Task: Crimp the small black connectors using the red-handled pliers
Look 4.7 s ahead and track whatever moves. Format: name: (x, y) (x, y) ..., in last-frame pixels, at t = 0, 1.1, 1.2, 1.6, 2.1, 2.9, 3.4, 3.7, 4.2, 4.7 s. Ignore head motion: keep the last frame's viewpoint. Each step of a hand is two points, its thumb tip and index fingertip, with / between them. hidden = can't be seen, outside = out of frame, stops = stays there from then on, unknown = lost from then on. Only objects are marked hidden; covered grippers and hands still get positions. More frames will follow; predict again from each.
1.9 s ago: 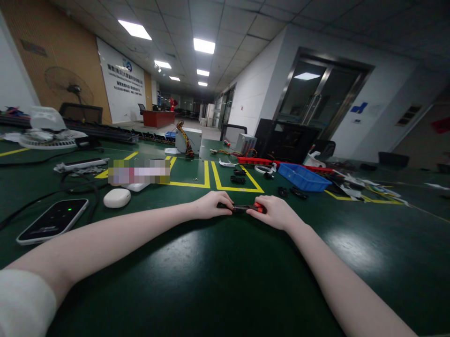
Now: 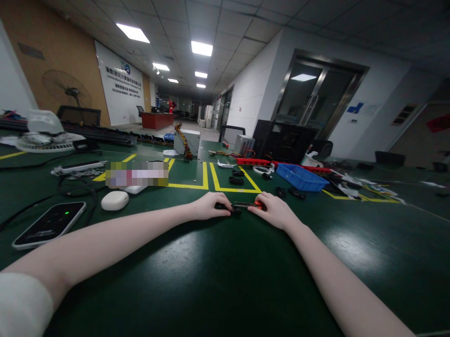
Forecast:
right hand: (248, 206)/(258, 207) (252, 205)/(257, 206) (252, 205)/(257, 206) (252, 207)/(256, 206) (268, 216)/(267, 203) (265, 206)/(261, 197) (262, 207)/(261, 198) (258, 209)/(258, 201) stops

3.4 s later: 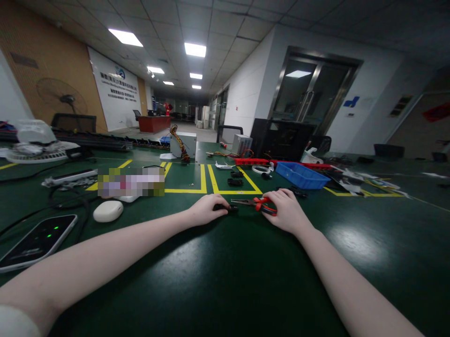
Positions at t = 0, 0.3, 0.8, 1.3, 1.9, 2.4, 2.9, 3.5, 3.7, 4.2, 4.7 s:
red-handled pliers: (258, 203) (256, 207) (255, 206) (252, 207) stops
right hand: (263, 210)/(261, 200) (259, 212)/(259, 203) (260, 212)/(258, 202) (258, 212)/(256, 202) (255, 217)/(259, 211) (252, 213)/(260, 211) (253, 214)/(261, 209) (260, 213)/(256, 204) (266, 211)/(257, 203) (260, 214)/(257, 208) (255, 210)/(257, 210)

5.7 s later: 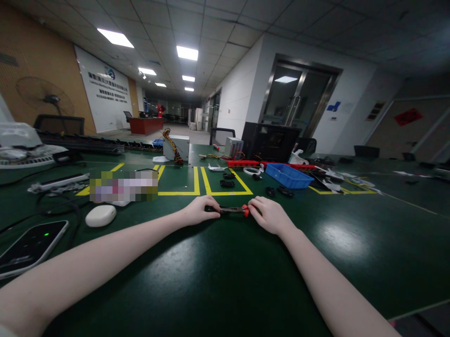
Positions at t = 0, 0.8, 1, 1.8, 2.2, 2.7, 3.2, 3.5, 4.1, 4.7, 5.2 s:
right hand: (250, 206)/(249, 209) (248, 205)/(248, 207) (248, 205)/(248, 207) (248, 206)/(248, 209) (249, 206)/(249, 209) (248, 206)/(247, 209) (249, 206)/(248, 209) (248, 206)/(247, 209) (247, 206)/(247, 210) (242, 217)/(248, 208) (242, 217)/(248, 209)

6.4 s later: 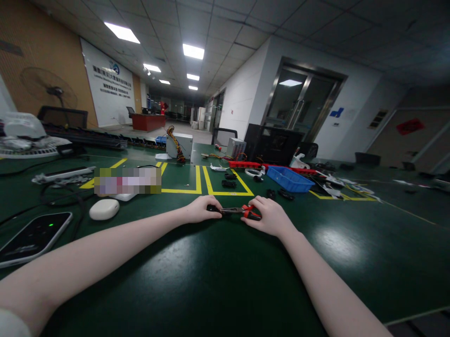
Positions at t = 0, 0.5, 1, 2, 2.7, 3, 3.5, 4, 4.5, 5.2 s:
left hand: (221, 217)/(222, 213) (221, 216)/(223, 213) (221, 216)/(222, 213) (220, 217)/(226, 203) (222, 218)/(226, 202) (222, 217)/(225, 205) (215, 218)/(221, 213) (216, 220)/(219, 213) (217, 219)/(219, 213) (217, 224)/(223, 218)
right hand: (243, 218)/(249, 210) (244, 218)/(251, 212) (237, 219)/(244, 212) (246, 210)/(250, 203) (230, 213)/(223, 212) (227, 212)/(221, 213) (224, 214)/(218, 215) (222, 213)/(218, 217) (222, 213)/(217, 214) (231, 212)/(227, 216)

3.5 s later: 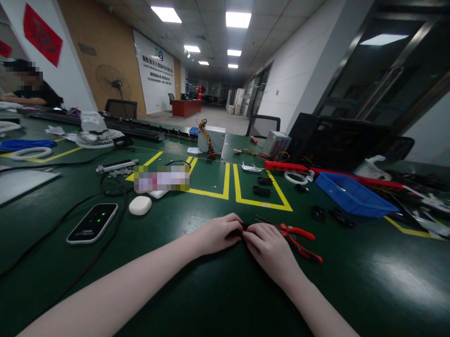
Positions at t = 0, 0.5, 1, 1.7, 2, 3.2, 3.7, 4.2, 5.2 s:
left hand: (239, 239)/(246, 234) (240, 241)/(245, 234) (241, 241)/(244, 234) (241, 247)/(248, 243) (241, 248)/(247, 244) (242, 245)/(244, 240) (242, 245)/(243, 239) (241, 247)/(243, 237) (242, 249)/(243, 239)
right hand: (250, 237)/(242, 236) (248, 236)/(243, 238) (247, 237)/(242, 236) (258, 239)/(254, 241) (253, 242)/(249, 244) (247, 236)/(245, 240) (246, 237)/(245, 242) (247, 238)/(246, 244) (251, 241)/(249, 245)

